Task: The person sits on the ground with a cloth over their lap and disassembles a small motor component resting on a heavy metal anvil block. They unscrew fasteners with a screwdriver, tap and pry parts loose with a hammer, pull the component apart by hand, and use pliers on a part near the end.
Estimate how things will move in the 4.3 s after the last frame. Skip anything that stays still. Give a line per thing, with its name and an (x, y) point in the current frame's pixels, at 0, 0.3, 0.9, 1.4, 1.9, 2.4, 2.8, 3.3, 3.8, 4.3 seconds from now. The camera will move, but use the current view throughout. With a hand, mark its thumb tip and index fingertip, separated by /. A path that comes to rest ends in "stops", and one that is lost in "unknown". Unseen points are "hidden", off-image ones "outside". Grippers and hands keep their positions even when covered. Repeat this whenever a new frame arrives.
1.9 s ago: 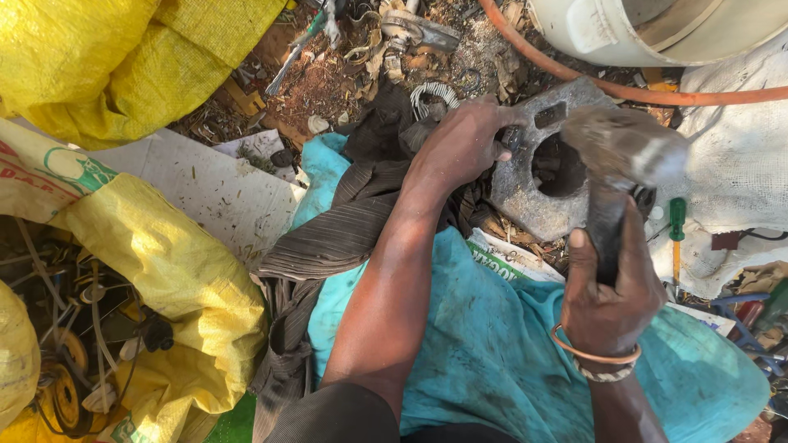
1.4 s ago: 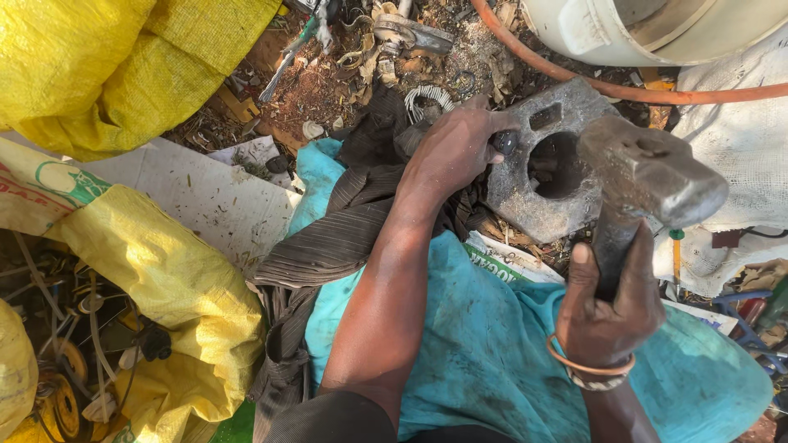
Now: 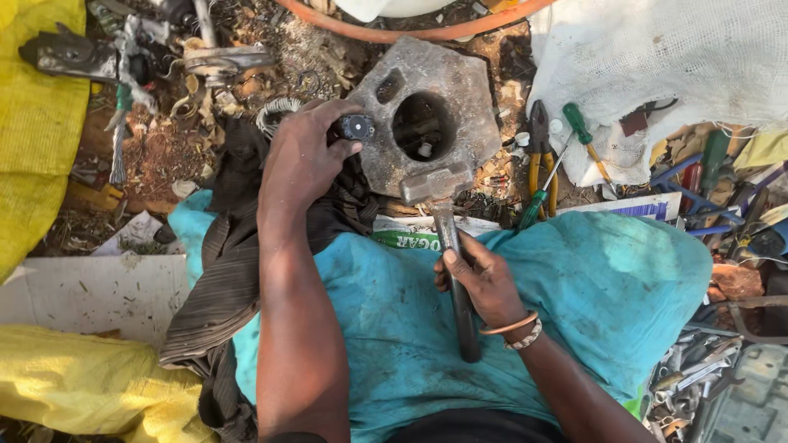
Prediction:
right hand: (449, 256)/(441, 234) (533, 192)/(536, 184) (517, 173)/(520, 151) (513, 172)/(516, 157) (510, 177)/(517, 159) (563, 161)/(567, 158) (558, 152)/(574, 145) (522, 149)/(529, 141) (532, 158)/(533, 148) (638, 152)/(647, 136)

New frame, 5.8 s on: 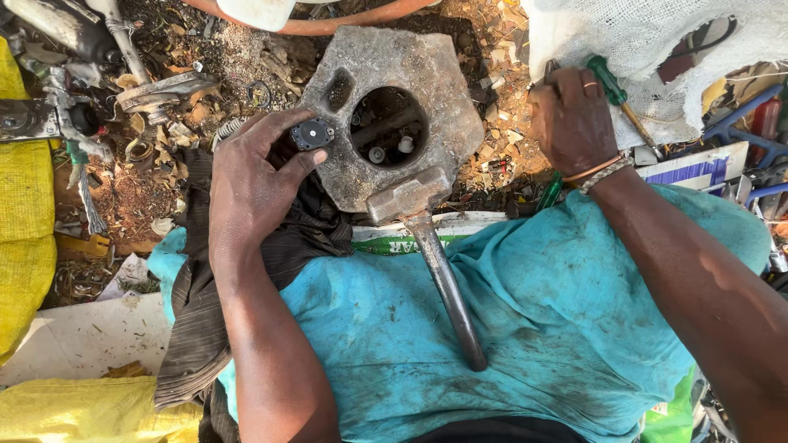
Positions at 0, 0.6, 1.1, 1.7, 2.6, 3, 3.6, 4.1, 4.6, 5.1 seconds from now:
small black motor component: (311, 133) (342, 76) hidden hidden (209, 110) hidden hidden hidden hidden hidden
dark striped cloth: (203, 295) (203, 295) (203, 295) (203, 295) (203, 295) (203, 295) (203, 295) (231, 276) (2, 414) (137, 335)
left hand: (324, 161)/(308, 112) (360, 104)/(335, 50) (316, 81)/(278, 27) (328, 66)/(296, 20) (210, 88)/(206, 64) (165, 105)/(181, 93) (213, 77)/(224, 65) (294, 212)/(277, 204) outside (179, 151)/(179, 151)
right hand: (535, 104)/(538, 99) (542, 144)/(535, 149) (285, 156)/(283, 159) unknown

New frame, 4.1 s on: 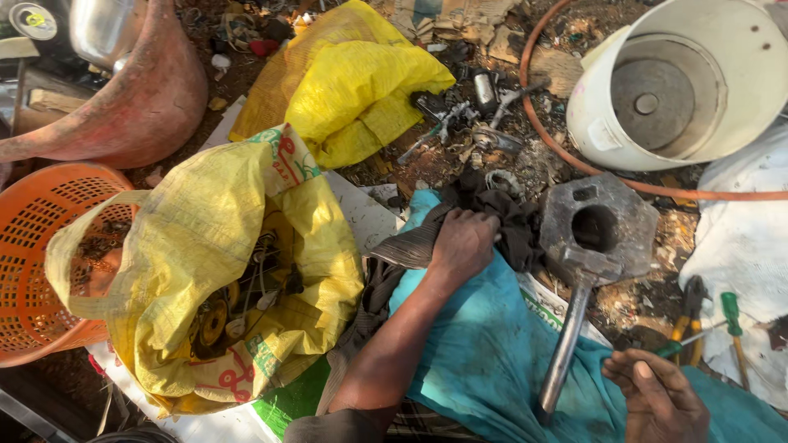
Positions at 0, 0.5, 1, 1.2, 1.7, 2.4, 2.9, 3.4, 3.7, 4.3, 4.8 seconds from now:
dark striped cloth: (425, 240) (328, 190) (365, 220) stops
coiled metal strip: hidden hidden hidden hidden hidden hidden hidden hidden (472, 145) (545, 162) (626, 290)
left hand: (498, 235)/(491, 225) (301, 175)/(303, 182) (492, 165)/(481, 167) (512, 163)/(504, 159) (496, 170)/(490, 147) (500, 133)/(478, 125) (458, 139)/(456, 131) (464, 151)/(456, 147) (470, 136)/(474, 129) (552, 143)/(557, 150) (545, 145)/(550, 121)
right hand: (648, 369)/(638, 356) (658, 407)/(645, 393) (621, 393)/(616, 383) (598, 395)/(596, 385) (566, 366)/(565, 357) (542, 344)/(554, 331) (541, 339)/(547, 330) (534, 330)/(544, 328) (534, 330)/(543, 329) (585, 305)/(641, 283) (611, 300)/(617, 289)

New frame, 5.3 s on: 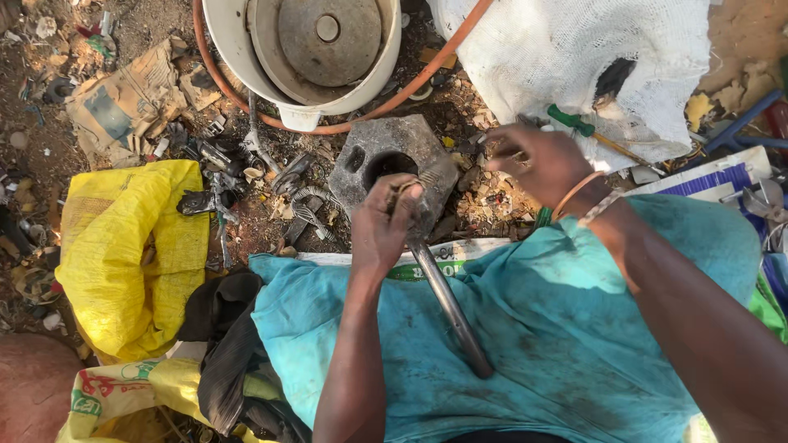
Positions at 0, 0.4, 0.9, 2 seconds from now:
yellow-handled pliers: (543, 155) (543, 155) (543, 142) (467, 191)
coiled metal strip: (405, 188) (315, 197) (314, 220) (418, 163)
left hand: (415, 192)/(409, 180) (340, 202)/(324, 211) (337, 220)/(332, 226) (426, 181)/(418, 142)
right hand: (495, 171)/(496, 144) (535, 167)/(555, 123) (533, 151)/(541, 130) (466, 213)/(454, 194)

